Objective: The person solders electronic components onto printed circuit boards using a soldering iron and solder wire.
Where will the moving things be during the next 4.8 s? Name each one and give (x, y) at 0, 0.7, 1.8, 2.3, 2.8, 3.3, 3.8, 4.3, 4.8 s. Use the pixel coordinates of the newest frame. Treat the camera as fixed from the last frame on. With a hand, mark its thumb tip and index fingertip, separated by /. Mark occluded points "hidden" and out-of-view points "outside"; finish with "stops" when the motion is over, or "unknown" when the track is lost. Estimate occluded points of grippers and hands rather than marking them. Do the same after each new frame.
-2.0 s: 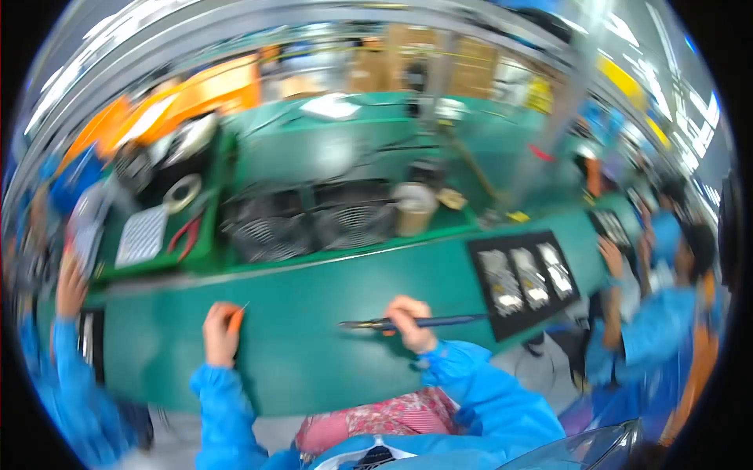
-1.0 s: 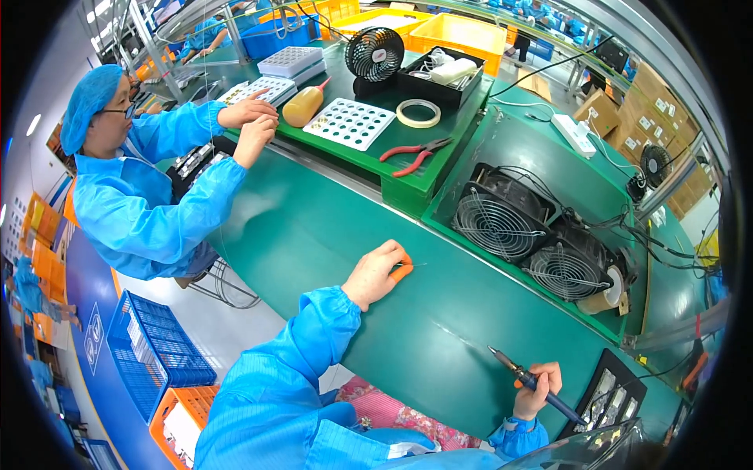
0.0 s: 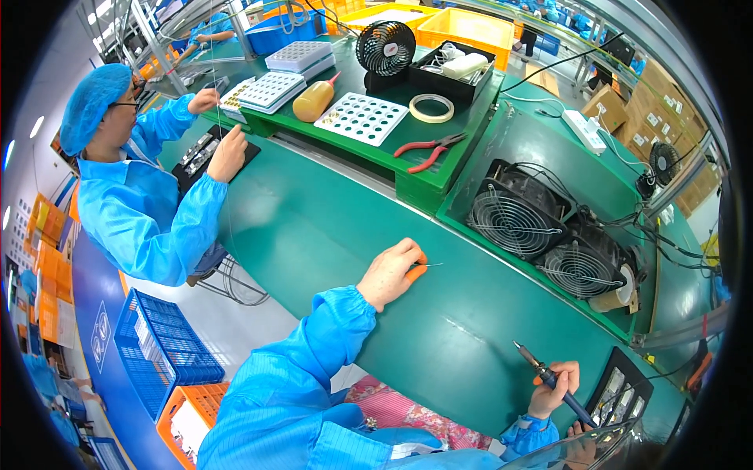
blue-handled soldering iron: (553, 382) (555, 380) hidden (567, 376) (569, 379) (566, 369) (570, 376) (564, 376) (564, 389)
thin solder wire: (433, 264) (433, 265) (441, 264) (437, 269) (439, 269) (445, 266) (448, 268) (449, 278) (445, 289)
left hand: (423, 271)/(422, 263) (425, 271)/(423, 263) (431, 266)/(428, 261) (427, 272)/(425, 267) (429, 270)/(426, 266) (434, 270)/(431, 265) (435, 273)/(434, 264) (438, 283)/(438, 277) (431, 289)/(433, 284)
right hand: (567, 371)/(554, 373) (571, 369)/(559, 370) (584, 365)/(574, 369) (587, 367)/(573, 366) (588, 372)/(575, 370) (585, 371)/(575, 374) (587, 382)/(576, 375) (584, 370)/(570, 369) (577, 377)/(563, 376)

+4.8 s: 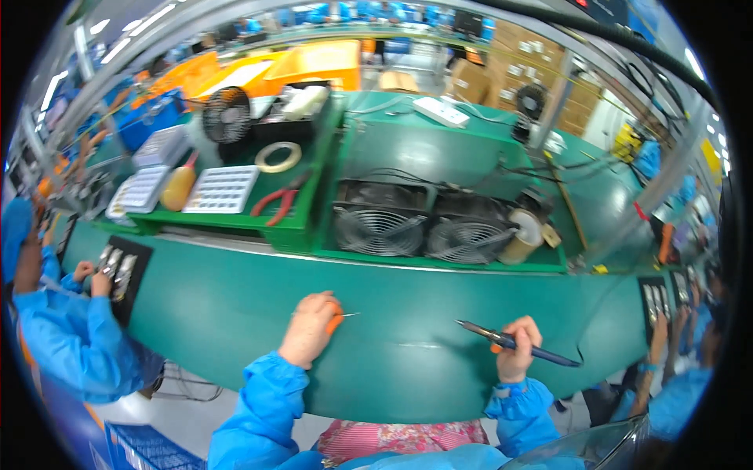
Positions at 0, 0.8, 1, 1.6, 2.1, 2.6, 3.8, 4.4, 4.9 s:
blue-handled soldering iron: (515, 344) (504, 340) (506, 344) (513, 337) (515, 338) (514, 335) (521, 326) (522, 323) (528, 336)
black tray with three circuit boards: (120, 276) (120, 276) (120, 276) (120, 276) (120, 276) (120, 276) (120, 276) (120, 276) (253, 345)
left hand: (338, 320)/(336, 315) (319, 317)/(320, 315) (331, 318)/(332, 316) (341, 319)/(340, 313) (345, 318)/(342, 313) (345, 316)/(343, 311) (322, 311)/(310, 293) (199, 414)/(194, 402) (309, 412)/(329, 424)
right hand: (521, 329)/(508, 334) (503, 325)/(490, 331) (510, 328)/(499, 334) (521, 322)/(507, 328) (525, 321)/(512, 327) (525, 318)/(512, 326) (533, 312)/(520, 319) (535, 308)/(522, 315) (539, 320)/(525, 324)

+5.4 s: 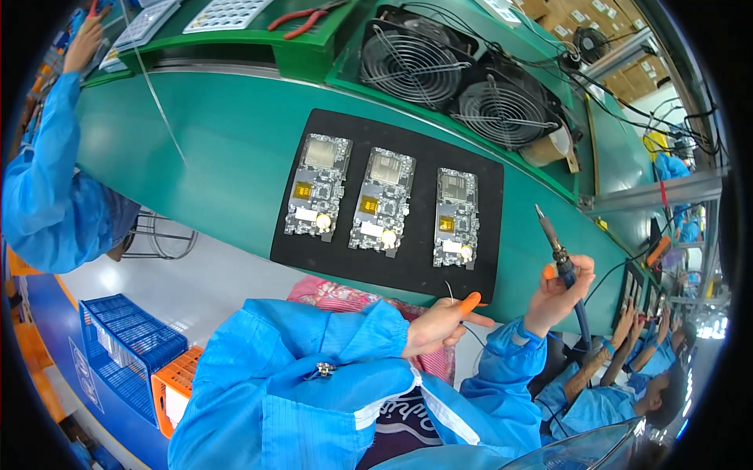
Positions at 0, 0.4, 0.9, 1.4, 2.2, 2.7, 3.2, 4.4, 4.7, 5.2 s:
blue-handled soldering iron: (567, 274) (498, 260) (420, 262) (408, 266) (407, 267) (417, 263) (401, 268) (402, 271) (397, 270) (424, 274)
thin solder wire: (451, 294) (361, 273) (314, 246) (316, 243) (329, 240) (304, 249) (314, 246) (317, 242) (323, 241) (301, 241)
left hand: (473, 295)/(482, 309) (368, 278)/(389, 280) (298, 255)/(290, 246) (303, 257)/(298, 250) (319, 255)/(312, 247) (299, 254)/(293, 235) (301, 256)/(293, 245) (303, 254)/(299, 241) (310, 251)/(306, 239) (291, 254)/(282, 235)
right hand: (593, 272)/(571, 261) (495, 254)/(498, 243) (408, 247)/(410, 245) (397, 254)/(402, 250) (396, 255)/(399, 251) (405, 254)/(407, 248) (390, 259)/(396, 254) (393, 259)/(396, 257) (387, 258)/(392, 254) (420, 266)/(423, 258)

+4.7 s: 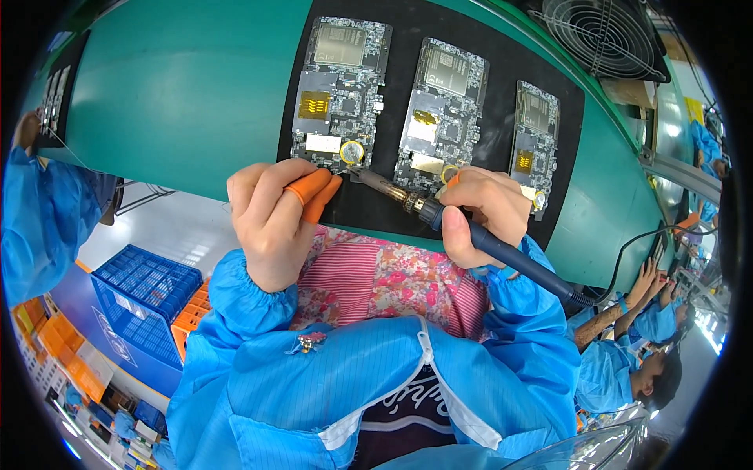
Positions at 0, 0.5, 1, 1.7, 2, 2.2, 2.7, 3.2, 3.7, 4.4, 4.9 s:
blue-handled soldering iron: (459, 228) (496, 238) (549, 244) (542, 246) (541, 244) (540, 244) (550, 246) (534, 248) (533, 247) (593, 239) (585, 251)
thin solder wire: (342, 173) (310, 178) (425, 204) (429, 200) (427, 196) (431, 194) (405, 192) (420, 196) (428, 190) (468, 222) (510, 216)
left hand: (323, 186)/(317, 174) (296, 198)/(280, 176) (394, 218)/(396, 203) (400, 217)/(406, 204) (398, 209)/(405, 198) (404, 207)/(411, 196) (383, 205)/(389, 188) (398, 211)/(401, 196) (401, 207)/(410, 194) (442, 212)/(444, 192) (486, 221)/(496, 215)
right hand: (445, 207)/(452, 203) (492, 224)/(497, 214) (556, 230)/(549, 220) (534, 229)/(534, 223) (534, 228)/(534, 222) (533, 228)/(534, 222) (549, 233)/(545, 226) (526, 228)/(526, 225) (525, 227)/(525, 225) (606, 231)/(592, 223) (595, 242)/(586, 239)

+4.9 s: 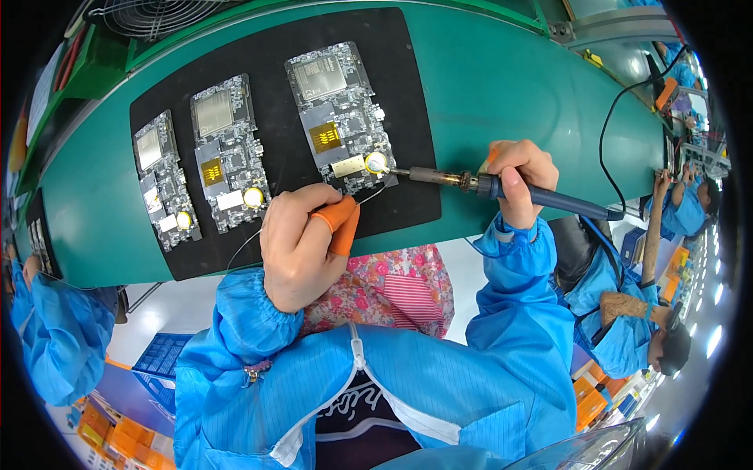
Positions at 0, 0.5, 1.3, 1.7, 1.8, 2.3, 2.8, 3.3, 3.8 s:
blue-handled soldering iron: (500, 188) (493, 195) (501, 192) (493, 198) (490, 198) (489, 199) (496, 199) (529, 181) (552, 159)
thin solder wire: (369, 196) (366, 192) (351, 198) (357, 194) (358, 193) (365, 188) (370, 196) (351, 217) hidden
black tray with three circuit boards: (265, 147) (265, 147) (265, 147) (265, 147) (265, 147) (265, 147) (265, 147) (265, 147) (277, 137)
left hand: (347, 213)/(340, 206) (345, 208)/(343, 202) (330, 208)/(329, 190) (331, 212)/(330, 200) (333, 212)/(331, 198) (342, 202)/(344, 190) (345, 202)/(356, 172) (325, 208)/(329, 178) (170, 249)/(157, 228)
right hand: (507, 171)/(499, 171) (486, 180)/(486, 179) (499, 178)/(494, 178) (488, 184)/(484, 182) (482, 184)/(480, 182) (481, 185)/(479, 183) (490, 184)/(485, 181) (549, 165)/(525, 161) (588, 147)/(549, 144)

